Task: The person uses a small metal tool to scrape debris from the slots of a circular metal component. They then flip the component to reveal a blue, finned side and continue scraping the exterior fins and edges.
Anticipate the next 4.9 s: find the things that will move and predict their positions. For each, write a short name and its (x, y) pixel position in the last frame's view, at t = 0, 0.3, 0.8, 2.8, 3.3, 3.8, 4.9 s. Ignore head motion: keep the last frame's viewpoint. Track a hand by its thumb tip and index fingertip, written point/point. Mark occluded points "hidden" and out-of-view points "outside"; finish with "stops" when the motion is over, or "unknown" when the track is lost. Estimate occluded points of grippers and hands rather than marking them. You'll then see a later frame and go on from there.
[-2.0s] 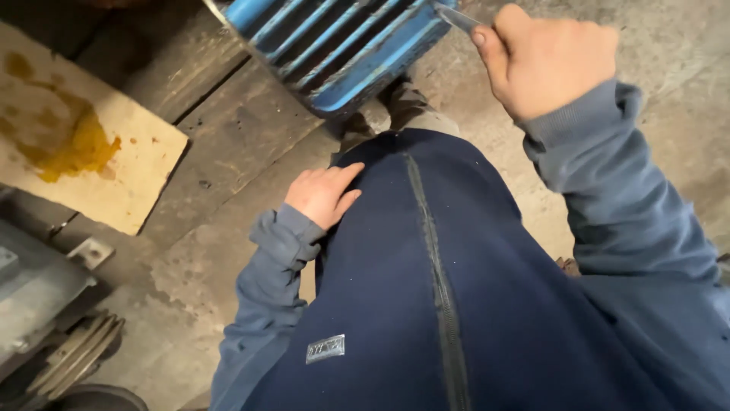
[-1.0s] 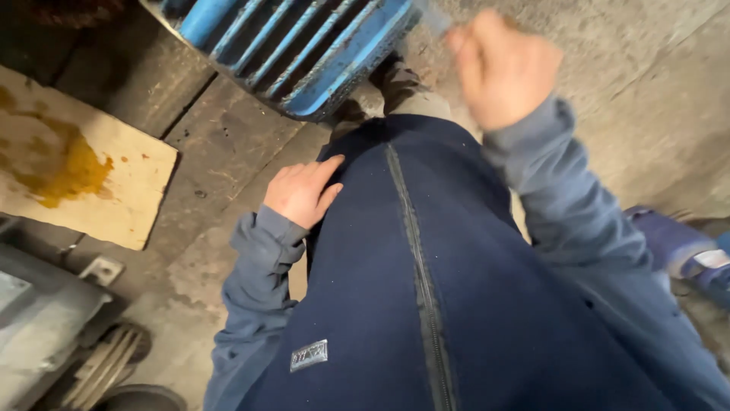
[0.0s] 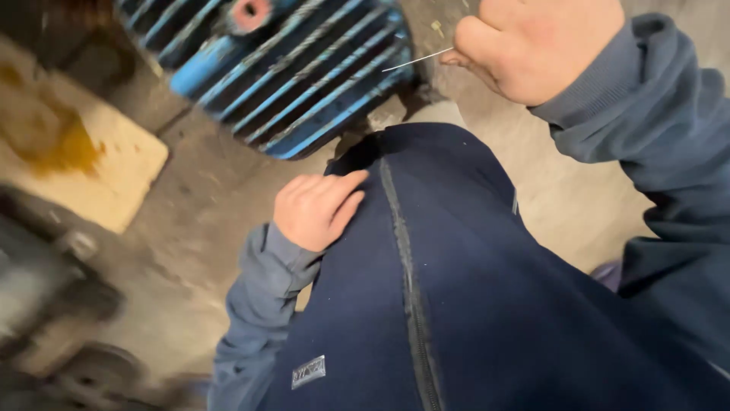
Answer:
small metal knife with dark handle: (439, 53) (436, 31) (437, 38) hidden hidden outside (423, 27)
left hand: (359, 193)/(361, 170) (470, 157)/(453, 104) (509, 154)/(497, 119) (385, 54)/(327, 55) (425, 67)/(356, 47) (373, 185)/(389, 174) (408, 58)/(418, 48)
right hand: (452, 62)/(493, 47) (444, 42)/(486, 16) (455, 44)/(494, 18) unknown

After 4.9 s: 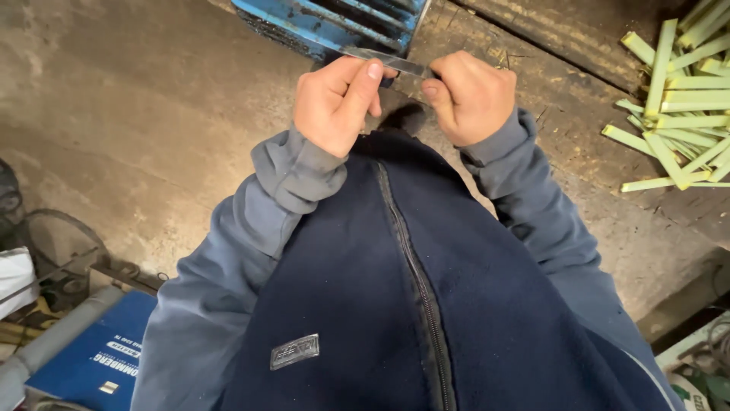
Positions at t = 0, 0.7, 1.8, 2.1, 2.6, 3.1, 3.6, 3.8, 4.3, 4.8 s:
small metal knife with dark handle: (408, 67) (410, 65) (380, 45) (386, 56) (431, 65) (430, 72) (434, 79) (437, 78) (426, 78) (399, 61)
left hand: (376, 65)/(391, 73) (374, 61)/(384, 70) (352, 27)/(360, 62) (365, 64)/(371, 95) (382, 143)/(383, 111) (389, 169)/(410, 63) (402, 176)/(416, 73) (390, 177)/(413, 67) (371, 174)/(404, 69) (322, 184)/(379, 147)
right hand: (420, 80)/(435, 72) (414, 78)/(434, 74) (397, 64)/(437, 68) (397, 68)/(439, 73) (437, 84)/(457, 86) (434, 86)/(458, 89) (445, 88)/(459, 94) (448, 82)/(460, 92) (431, 79)/(450, 84) (398, 65)/(430, 73)

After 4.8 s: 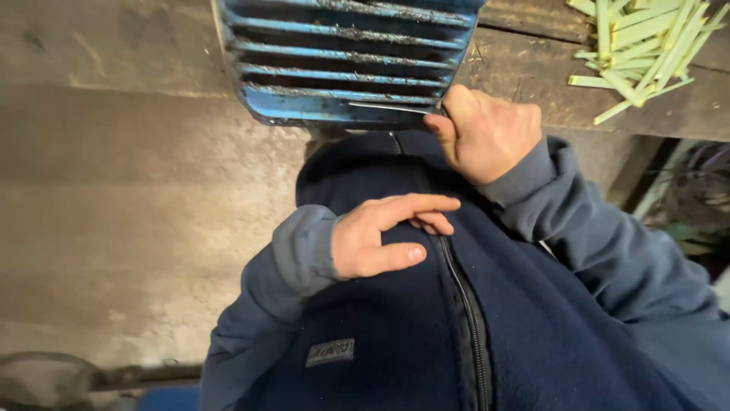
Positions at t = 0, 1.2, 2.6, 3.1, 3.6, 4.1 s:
small metal knife with dark handle: (422, 111) (444, 114) (446, 113) (440, 115) (422, 116) (403, 106)
left hand: (417, 258)/(451, 203) (446, 234)/(410, 124) (432, 224)/(403, 120) (436, 226)/(402, 120) (419, 231)/(389, 116) (406, 226)/(371, 110)
right hand: (425, 116)/(456, 113) (453, 119)/(478, 122) (445, 126)/(478, 123) (439, 121)/(474, 121) (431, 120)/(466, 114) (418, 113)/(456, 112)

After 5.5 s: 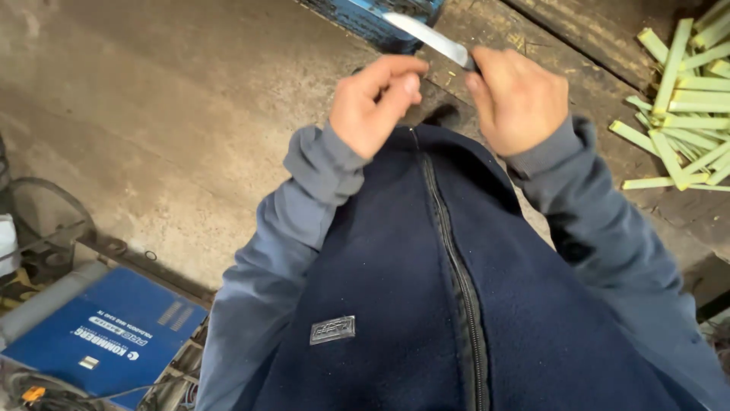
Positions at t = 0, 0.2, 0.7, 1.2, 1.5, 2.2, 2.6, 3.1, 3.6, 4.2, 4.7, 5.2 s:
small metal knife with dark handle: (454, 51) (453, 34) (454, 35) (444, 48) (445, 45) (423, 18) (448, 81) (462, 131) (451, 156) (448, 151) (376, 125) (393, 112)
small dark strip of debris: hidden hidden hidden hidden hidden hidden (410, 21) (404, 12) (418, 58) (254, 37) outside outside
left hand: (413, 86)/(422, 68) (423, 82)/(429, 48) (403, 89)/(437, 52) (392, 78)/(423, 34) (392, 77)/(421, 32) (346, 108)/(357, 77) (336, 62)/(339, 23) (400, 21)/outside (432, 61)/(432, 48) (246, 44)/(247, 30) outside outside
right hand: (472, 79)/(477, 60) (470, 57)/(480, 50) (459, 56)/(492, 67) (449, 50)/(486, 69) (446, 49)/(482, 63) (436, 30)/(456, 74) (454, 105)/(471, 96) (467, 147)/(479, 137) (461, 172)/(467, 162) (457, 162)/(459, 152) (376, 135)/(388, 129) (403, 122)/(409, 128)

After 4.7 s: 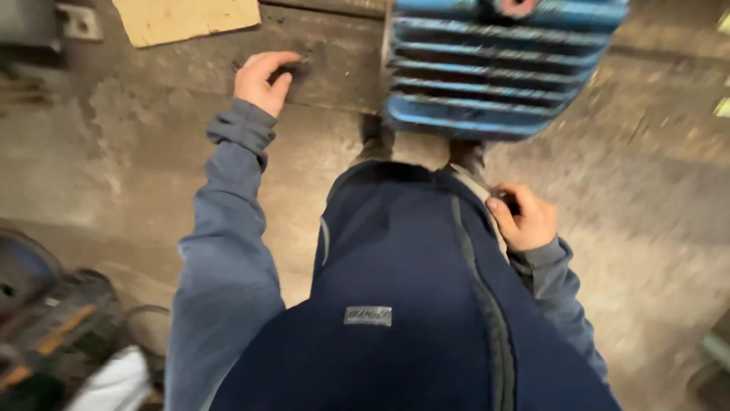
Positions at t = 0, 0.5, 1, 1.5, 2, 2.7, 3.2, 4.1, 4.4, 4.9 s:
small metal knife with dark handle: (485, 188) (518, 182) (542, 112) (523, 113) (518, 111) (553, 115) (541, 113) (525, 159) (519, 151) (469, 169)
small dark strip of debris: (297, 64) (297, 48) (297, 48) (297, 48) (297, 48) (297, 48) (297, 48) (297, 48) hidden hidden
left hand: (285, 71)/(291, 54) (285, 52)/(291, 39) (416, 159)/(439, 120) (408, 156)/(420, 132) (398, 158)/(408, 136) (464, 119)/(468, 96) (458, 122)/(462, 105) (497, 144)/(500, 120) (336, 104)/(338, 64) outside
right hand: (489, 198)/(498, 188) (533, 189)/(541, 193) (562, 133)/(596, 136) (530, 124)/(572, 125) (533, 126)/(557, 130) (561, 128)/(614, 144) (547, 117)/(586, 121) (530, 169)/(533, 163) (528, 173)/(528, 162) (463, 193)/(477, 177)

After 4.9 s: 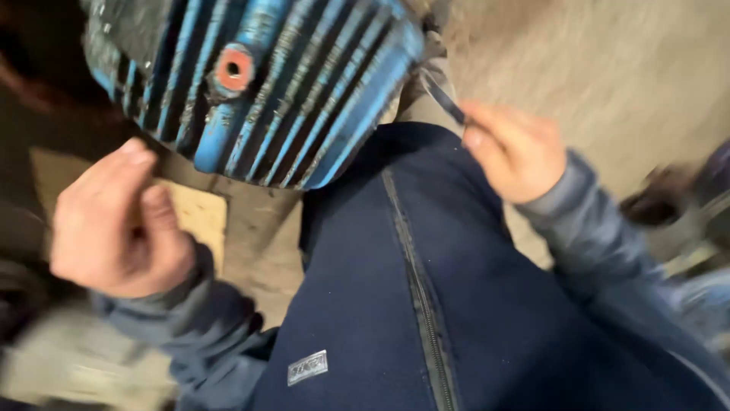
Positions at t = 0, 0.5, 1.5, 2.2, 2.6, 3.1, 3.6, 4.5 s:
small metal knife with dark handle: (452, 110) (431, 128) (345, 189) (337, 189) (364, 167) (351, 168) (365, 154) (375, 136)
left hand: (153, 174)/(139, 153) (289, 218)/(301, 213) (315, 215)/(335, 186) (298, 236)/(308, 226) (300, 238)/(312, 235) (302, 243)/(319, 241) (317, 276)/(327, 273) (323, 272)/(331, 263)
right hand: (473, 131)/(465, 106) (445, 162)/(446, 141) (346, 226)/(356, 185) (349, 209)/(342, 153) (370, 191)/(362, 137) (358, 182)/(354, 126) (373, 167)/(368, 114) (381, 139)/(385, 83)

